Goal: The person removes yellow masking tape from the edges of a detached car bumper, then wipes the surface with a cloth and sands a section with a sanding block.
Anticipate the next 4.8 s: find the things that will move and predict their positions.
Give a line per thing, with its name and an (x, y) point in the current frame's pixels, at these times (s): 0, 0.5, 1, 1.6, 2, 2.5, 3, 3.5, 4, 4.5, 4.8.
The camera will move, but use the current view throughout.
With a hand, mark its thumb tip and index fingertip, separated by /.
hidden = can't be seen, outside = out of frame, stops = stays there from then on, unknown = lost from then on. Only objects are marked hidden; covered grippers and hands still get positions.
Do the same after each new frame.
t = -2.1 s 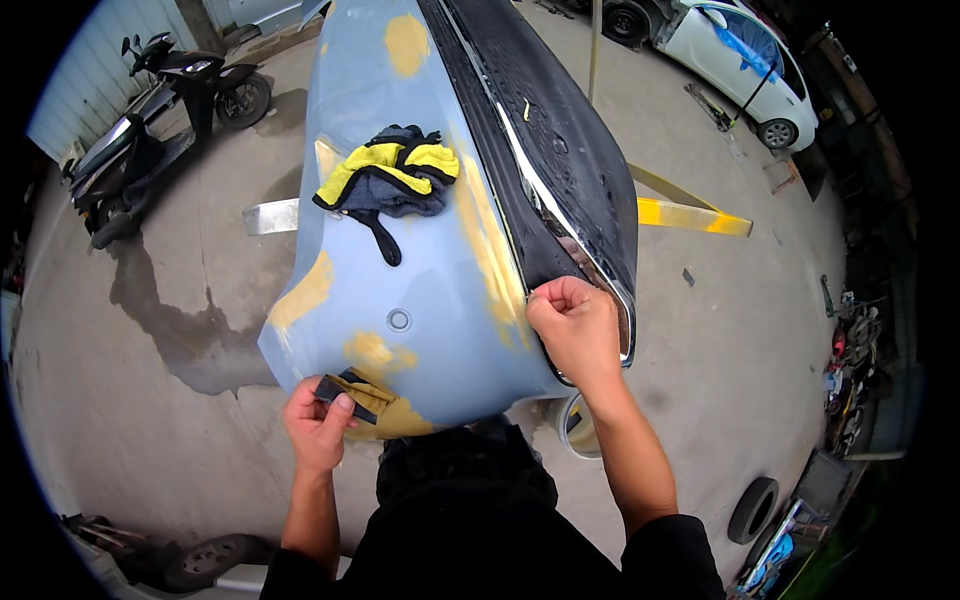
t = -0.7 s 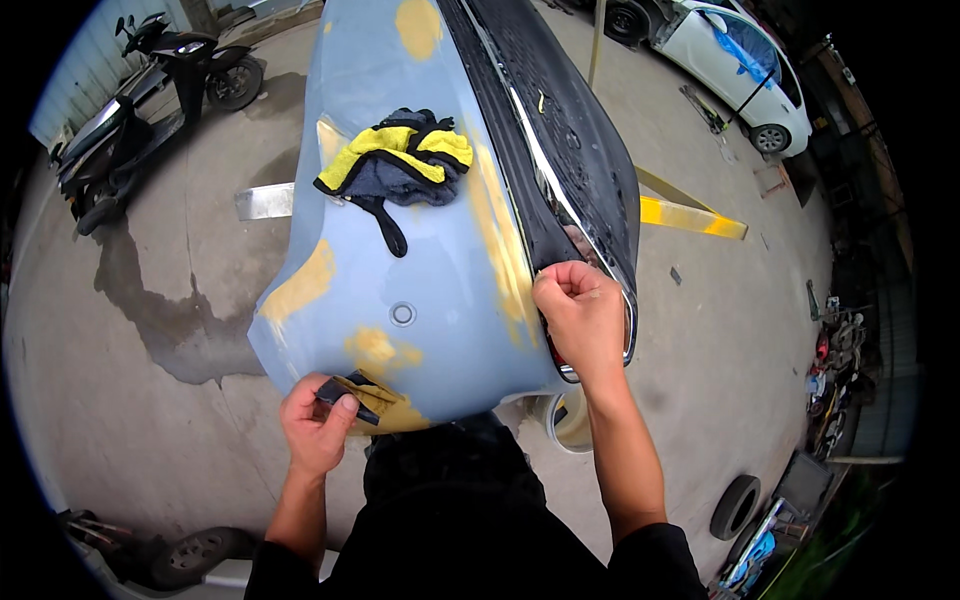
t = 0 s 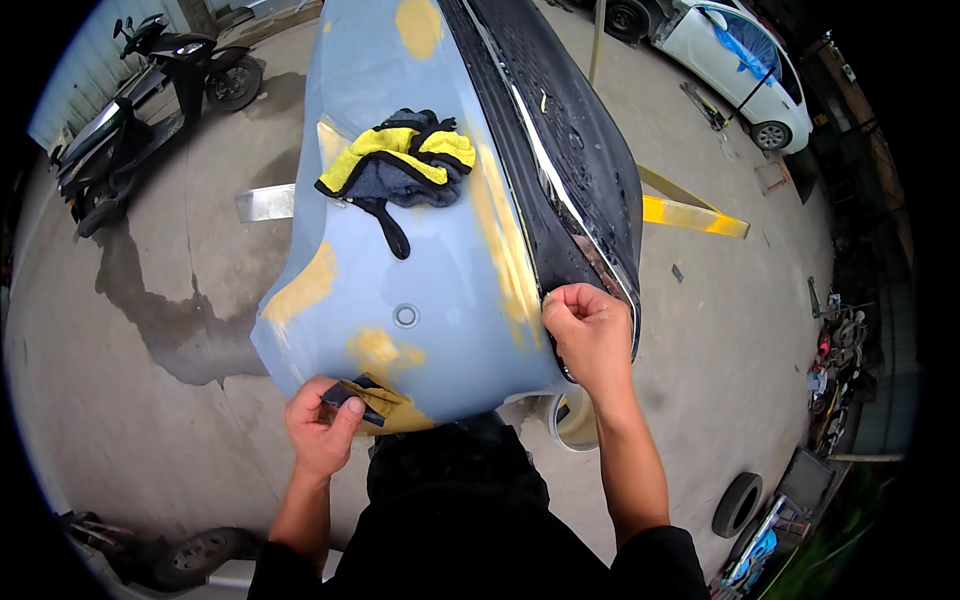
black and tan sandpaper block: (360, 400) (360, 399) (359, 399) (360, 396) (426, 433) (549, 431) (560, 374) (542, 365) (536, 337) (554, 366) (546, 352)
left hand: (357, 399)/(347, 398) (349, 397)/(341, 397) (350, 396)/(341, 396) (354, 395)/(345, 397) (411, 432)/(403, 420) (526, 424)/(525, 414) (512, 374)/(504, 372) (515, 381)/(509, 380) stops
right hand: (551, 303)/(545, 307) (554, 328)/(549, 329) (552, 322)/(549, 323) (553, 309)/(554, 309) (551, 405)/(557, 380) (537, 435)/(548, 415) (555, 368)/(565, 355) (544, 370)/(556, 349) (542, 342)/(550, 325) (552, 364)/(562, 343) (543, 353)/(554, 336)

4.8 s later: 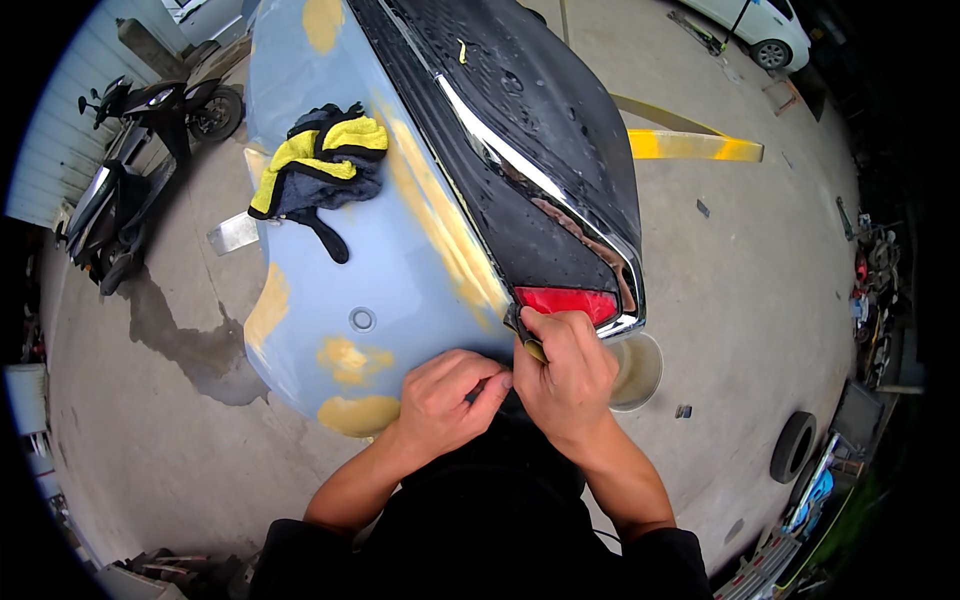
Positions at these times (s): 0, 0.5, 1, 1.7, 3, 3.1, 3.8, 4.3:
black and tan sandpaper block: (525, 333) (530, 339) (523, 320) (517, 386) (548, 390) stops
left hand: (503, 372)/(496, 373) (503, 374)/(496, 376) (507, 374)/(499, 374) (499, 403)/(488, 356) (465, 255)/(466, 244) (462, 243)/(464, 233) (481, 295)/(473, 284) (502, 313)/(499, 304)
right hand: (526, 333)/(528, 314) (518, 340)/(532, 316) (508, 316)/(523, 293) (498, 382)/(516, 356) (546, 393)/(538, 374) stops

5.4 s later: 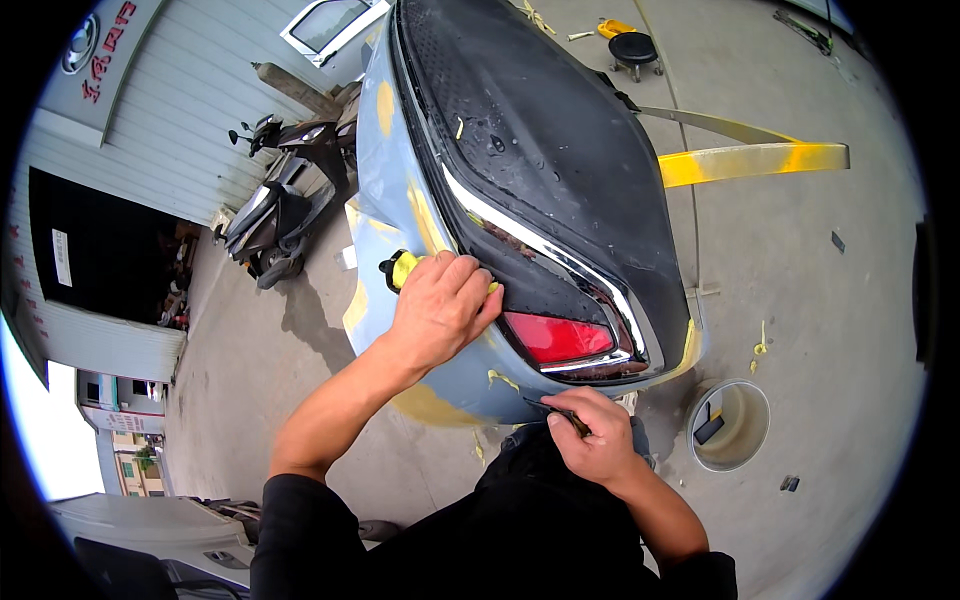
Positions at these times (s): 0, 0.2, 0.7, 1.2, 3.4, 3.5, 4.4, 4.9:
yellow and grey cloth: (405, 271) (446, 322) (419, 276) (424, 241) (407, 222) stops
black and tan sandpaper block: (561, 414) (567, 417) (577, 431) (571, 440) hidden hidden hidden (539, 353)
left hand: (498, 292)/(484, 287) (530, 352)/(524, 345) (505, 300)/(486, 304) (473, 315)/(487, 291) (646, 537)/(670, 509) (644, 539)/(670, 507) (617, 517)/(628, 504) (515, 386)/(508, 376)
right hand: (554, 415)/(549, 399) (560, 419)/(555, 400) (567, 433)/(564, 416) (561, 441)/(558, 424) unknown

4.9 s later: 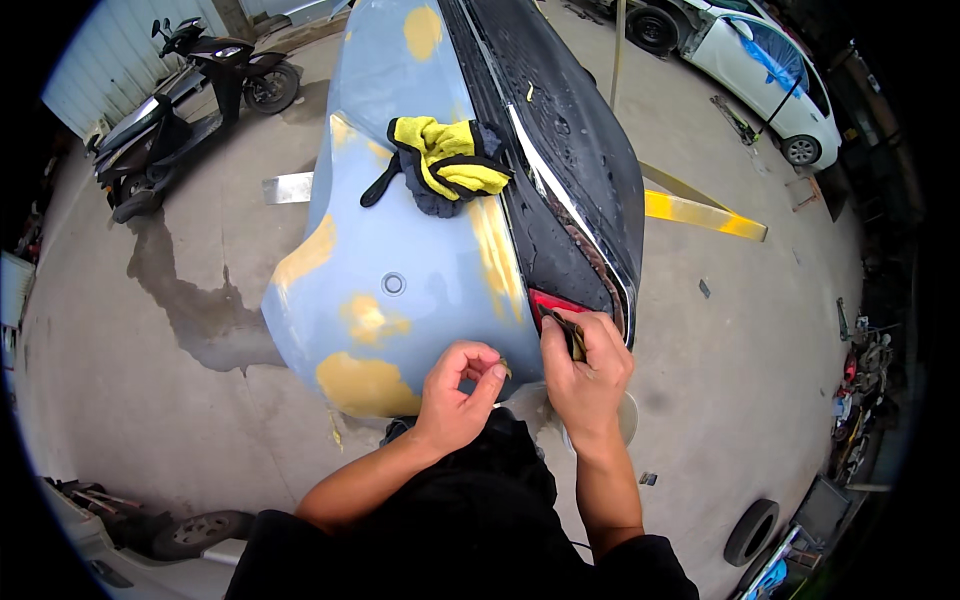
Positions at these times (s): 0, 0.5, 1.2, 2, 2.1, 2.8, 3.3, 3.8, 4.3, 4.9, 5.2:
black and tan sandpaper block: (570, 334) (559, 338) (581, 344) (540, 392) (546, 387) (546, 337) (548, 336) (545, 333) (542, 322) (544, 325) (535, 301)
left hand: (500, 370)/(493, 359) (498, 369)/(493, 357) (499, 371)/(499, 349) (515, 395)/(503, 388) (517, 399)/(504, 390) (491, 339)/(492, 343) (502, 347)/(497, 347) stops
right hand: (554, 322)/(561, 312) (544, 322)/(551, 313) (548, 327)/(562, 315) (513, 408)/(524, 374) (510, 410)/(522, 379) (535, 325)/(542, 320) (532, 323)/(542, 315) (531, 324)/(540, 315) (530, 314)/(538, 304) (531, 316)/(540, 309) (522, 296)/(531, 288)

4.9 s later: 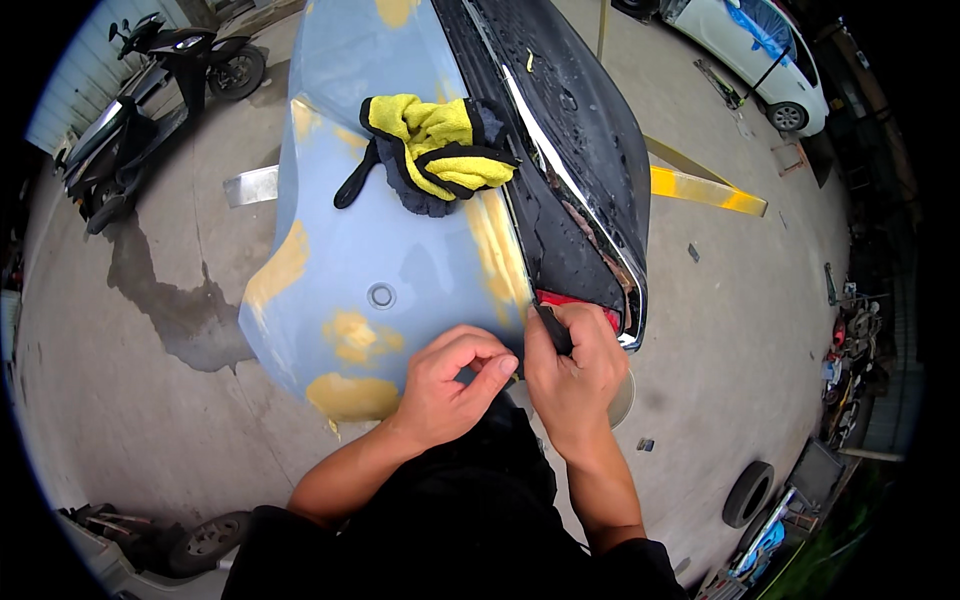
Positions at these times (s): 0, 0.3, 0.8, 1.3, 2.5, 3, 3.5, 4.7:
yellow and grey cloth: (435, 151) (435, 151) (435, 151) (435, 151) (435, 151) (455, 144) (492, 356) (621, 453)
black and tan sandpaper block: (554, 328) (543, 304) (650, 332) (558, 344) (544, 352) (561, 352) (633, 403) (595, 540)
left hand: (508, 359)/(504, 356) (508, 354)/(503, 355) (489, 332)/(492, 324) (501, 240)/(496, 225) (495, 233)/(489, 226) (484, 165)/(475, 123) (535, 412)/(544, 396) (619, 437)/(619, 426)
right hand: (538, 318)/(549, 311) (529, 297)/(539, 290) (613, 308)/(625, 308) (536, 330)/(543, 332) (521, 348)/(533, 341) (537, 346)/(547, 340) (628, 388)/(634, 376) (603, 538)/(613, 536)

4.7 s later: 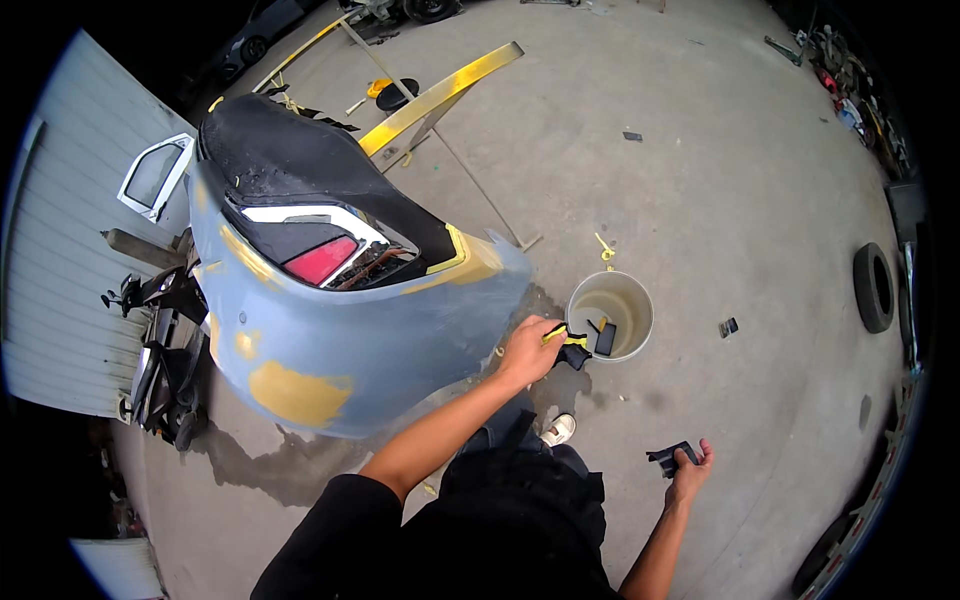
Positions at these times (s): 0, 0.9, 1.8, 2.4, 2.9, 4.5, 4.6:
yellow and grey cloth: (567, 345) (600, 312) (611, 314) (248, 301) (240, 307) (246, 347) (246, 347)
black and tan sandpaper block: (674, 457) (580, 559) (668, 461) (652, 399) (481, 459) (318, 377) (330, 373)
left hand: (562, 332)/(561, 323) (589, 344)/(594, 328) (603, 330)/(601, 320) (263, 313)/(244, 283) (246, 324)/(242, 298) (258, 344)/(253, 328) (258, 345)/(252, 328)
right hand: (680, 451)/(697, 441) (584, 561)/(583, 561) (667, 462)/(667, 460) (649, 403)/(653, 397) (480, 457)/(493, 444) (300, 379)/(341, 373) (306, 376)/(348, 372)

